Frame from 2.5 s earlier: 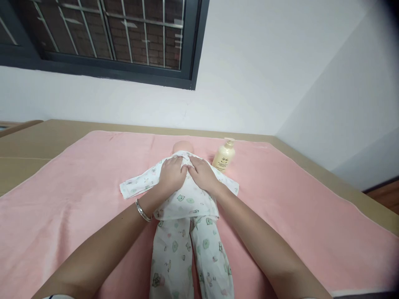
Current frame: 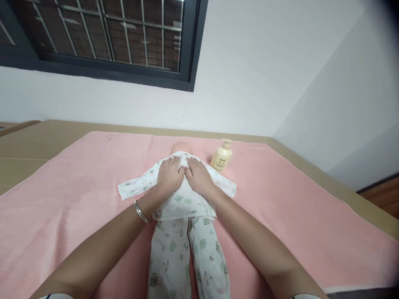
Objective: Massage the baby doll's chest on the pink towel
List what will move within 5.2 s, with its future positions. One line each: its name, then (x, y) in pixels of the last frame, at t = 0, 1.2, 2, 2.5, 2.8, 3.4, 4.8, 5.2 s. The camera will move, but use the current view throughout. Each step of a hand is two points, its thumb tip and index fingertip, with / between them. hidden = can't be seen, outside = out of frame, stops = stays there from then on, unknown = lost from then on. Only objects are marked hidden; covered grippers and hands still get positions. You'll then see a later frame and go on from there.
left hand: (180, 165)/(181, 158) (180, 165)/(181, 165) (182, 166)/(183, 168) (182, 165)/(183, 165) (182, 165)/(182, 164) (183, 165)/(183, 165) (182, 165)/(182, 159) (182, 165)/(182, 158)

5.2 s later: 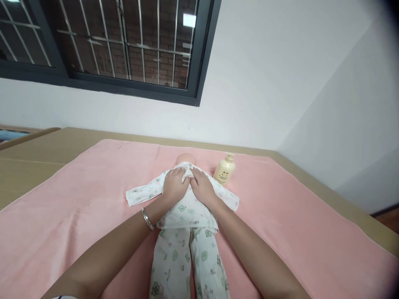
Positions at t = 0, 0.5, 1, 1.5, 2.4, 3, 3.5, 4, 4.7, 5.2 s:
left hand: (186, 177)/(186, 171) (186, 177)/(185, 171) (186, 177)/(184, 173) (186, 178)/(186, 176) (187, 178)/(185, 173) (186, 178)/(184, 171) (186, 178)/(185, 172) (186, 178)/(185, 174) (186, 178)/(185, 175) (187, 181)/(184, 180)
right hand: (191, 177)/(188, 169) (191, 178)/(188, 170) (192, 177)/(192, 172) (191, 178)/(190, 170) (191, 179)/(192, 177) (191, 178)/(192, 176) (191, 178)/(192, 177) (191, 178)/(192, 180) (191, 178)/(194, 180) (193, 178)/(192, 175)

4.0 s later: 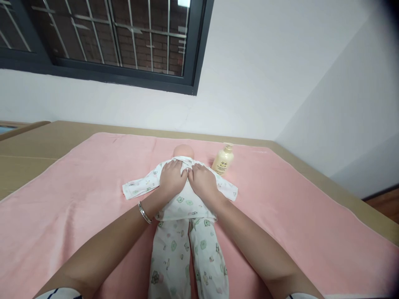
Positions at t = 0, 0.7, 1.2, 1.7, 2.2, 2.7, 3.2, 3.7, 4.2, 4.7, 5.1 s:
right hand: (190, 168)/(191, 170) (190, 168)/(192, 170) (192, 168)/(190, 166) (191, 168)/(192, 164) (190, 168)/(191, 162) (189, 169)/(189, 159) (190, 169)/(187, 164) (190, 168)/(187, 167) (190, 166)/(187, 161) (189, 166)/(186, 159) (189, 165)/(186, 163)

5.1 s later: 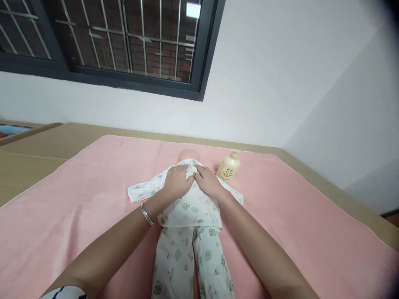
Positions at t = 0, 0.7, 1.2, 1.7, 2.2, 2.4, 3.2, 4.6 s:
left hand: (191, 175)/(189, 169) (190, 179)/(190, 177) (189, 175)/(189, 174) (189, 173)/(190, 168) (185, 171)/(184, 165) (184, 172)/(184, 165) (203, 155)/(211, 153) (174, 139)/(196, 141)
right hand: (195, 171)/(192, 169) (197, 170)/(191, 172) (195, 172)/(192, 173) (194, 174)/(190, 172) (193, 173)/(191, 163) (194, 173)/(192, 162) (232, 162)/(226, 148) (188, 164)/(198, 139)

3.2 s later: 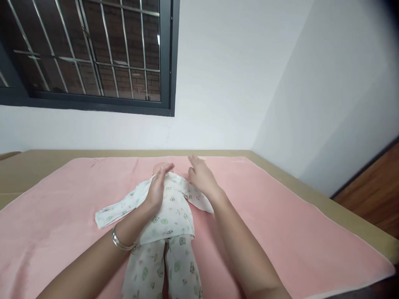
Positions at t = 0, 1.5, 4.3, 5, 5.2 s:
left hand: (162, 165)/(173, 162) (126, 154)/(152, 153) (115, 178)/(120, 151) (151, 179)/(154, 173) (151, 179)/(154, 173)
right hand: (192, 168)/(187, 156) (140, 175)/(150, 152) (95, 273)/(120, 197) (157, 186)/(148, 181) (159, 182)/(160, 175)

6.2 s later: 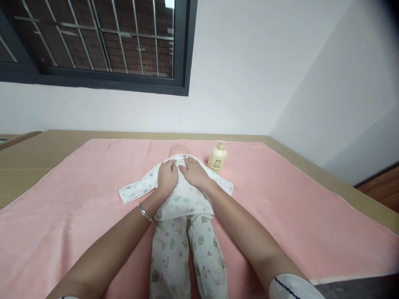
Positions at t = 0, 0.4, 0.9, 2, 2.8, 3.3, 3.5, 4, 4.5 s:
left hand: (173, 164)/(178, 160) (175, 164)/(176, 163) (179, 171)/(180, 165) (180, 175)/(182, 171) (178, 169)/(177, 165) (177, 165)/(175, 158) (181, 171)/(178, 167) (181, 172)/(179, 165) (177, 165)/(177, 166)
right hand: (179, 165)/(183, 158) (180, 168)/(182, 163) (184, 164)/(184, 164) (186, 164)/(186, 164) (183, 166)/(184, 156) (183, 170)/(182, 170) (185, 163)/(185, 164) (185, 165)/(183, 168) (182, 170)/(181, 170)

